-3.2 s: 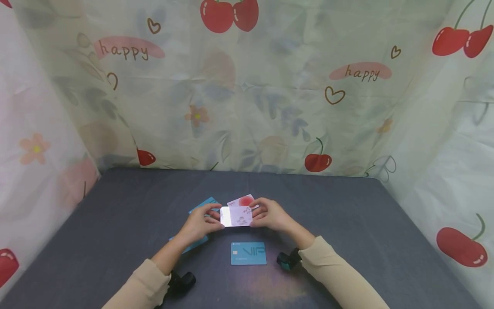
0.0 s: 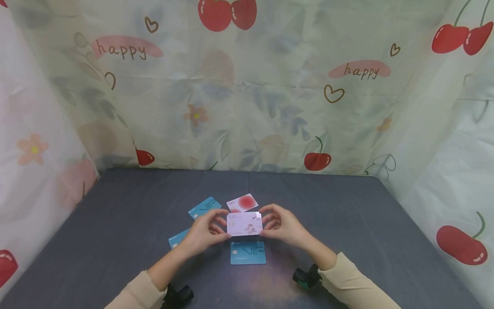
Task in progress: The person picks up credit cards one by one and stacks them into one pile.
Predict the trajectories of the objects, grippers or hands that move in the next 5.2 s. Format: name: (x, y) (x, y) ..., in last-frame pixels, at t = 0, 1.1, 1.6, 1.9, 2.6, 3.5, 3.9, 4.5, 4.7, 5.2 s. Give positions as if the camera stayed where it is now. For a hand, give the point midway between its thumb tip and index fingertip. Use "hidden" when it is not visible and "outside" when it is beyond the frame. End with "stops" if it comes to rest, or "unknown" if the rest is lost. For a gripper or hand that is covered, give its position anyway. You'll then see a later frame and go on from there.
pale pink card with cartoon illustration: (245, 224) (246, 228) (246, 231) (246, 232) (247, 236) (247, 241) (248, 242) stops
left hand: (231, 222) (231, 226) (232, 228) (232, 230) (233, 233) (234, 238) (234, 239) stops
right hand: (259, 220) (261, 225) (261, 228) (261, 229) (262, 232) (263, 237) (263, 238) stops

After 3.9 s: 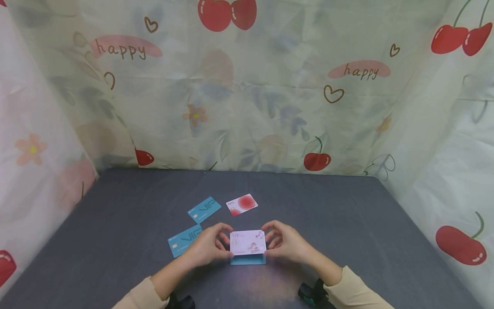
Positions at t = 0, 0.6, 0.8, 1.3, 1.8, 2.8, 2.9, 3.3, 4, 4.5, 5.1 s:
pale pink card with cartoon illustration: (248, 242) (248, 244) (248, 245) (248, 246) (248, 247) (248, 249) (248, 250) stops
left hand: (234, 239) (235, 241) (235, 242) (235, 243) (236, 245) (235, 248) stops
right hand: (263, 239) (263, 240) (263, 241) (263, 242) (263, 243) (262, 246) stops

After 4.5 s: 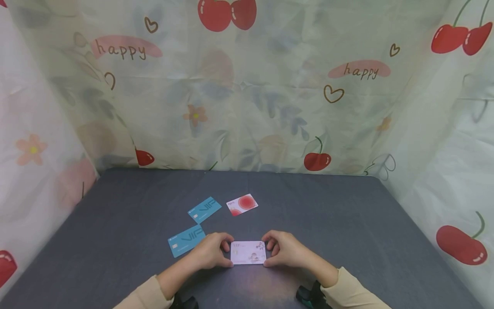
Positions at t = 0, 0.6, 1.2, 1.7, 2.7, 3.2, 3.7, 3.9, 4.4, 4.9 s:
left hand: (235, 250) (235, 250) (235, 250) (235, 250) (235, 250) (235, 250) (235, 249) (235, 247) (233, 240) (230, 231)

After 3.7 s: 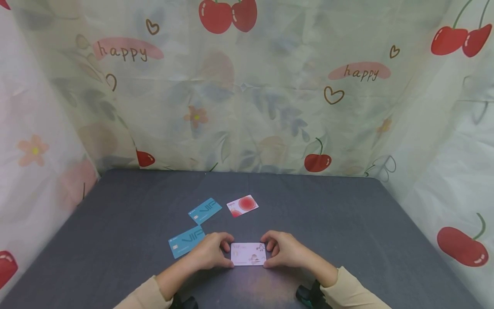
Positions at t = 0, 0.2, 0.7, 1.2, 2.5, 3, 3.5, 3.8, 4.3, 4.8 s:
left hand: (235, 250) (236, 248) (233, 241) (230, 232) (230, 212) stops
right hand: (262, 250) (262, 248) (262, 238) (261, 228) (258, 203) (254, 201) stops

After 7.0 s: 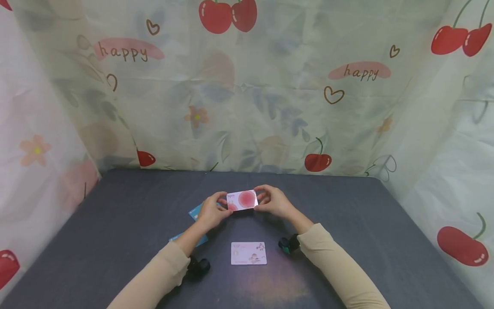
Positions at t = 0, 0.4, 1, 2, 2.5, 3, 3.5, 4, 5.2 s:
white card with red circles: (242, 200) (242, 202) (241, 203) (241, 207) (242, 209) (243, 212) (244, 216) (245, 218) (245, 222)
left hand: (230, 201) (230, 202) (230, 203) (229, 207) (229, 209) (230, 212) (231, 215) (232, 217) (232, 222)
right hand: (255, 198) (255, 199) (254, 201) (255, 204) (255, 207) (257, 210) (258, 214) (258, 216) (259, 220)

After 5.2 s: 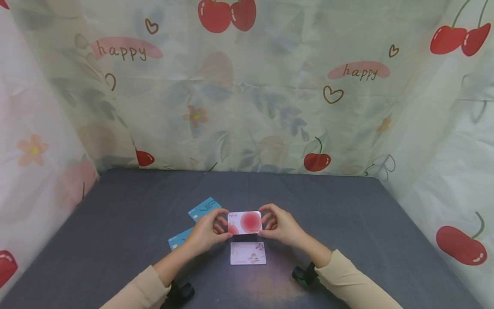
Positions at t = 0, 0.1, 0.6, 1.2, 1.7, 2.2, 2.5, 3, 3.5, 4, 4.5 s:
white card with red circles: (245, 222) (245, 224) (245, 227) (246, 230) (246, 233) (247, 237) (248, 238) (247, 241) (247, 244) (248, 247) (248, 248)
left hand: (232, 222) (232, 222) (233, 224) (233, 227) (233, 231) (234, 234) (234, 235) (234, 239) (234, 242) (235, 244) (235, 246)
right hand: (258, 220) (258, 221) (259, 224) (260, 227) (260, 230) (261, 234) (261, 236) (261, 239) (262, 242) stops

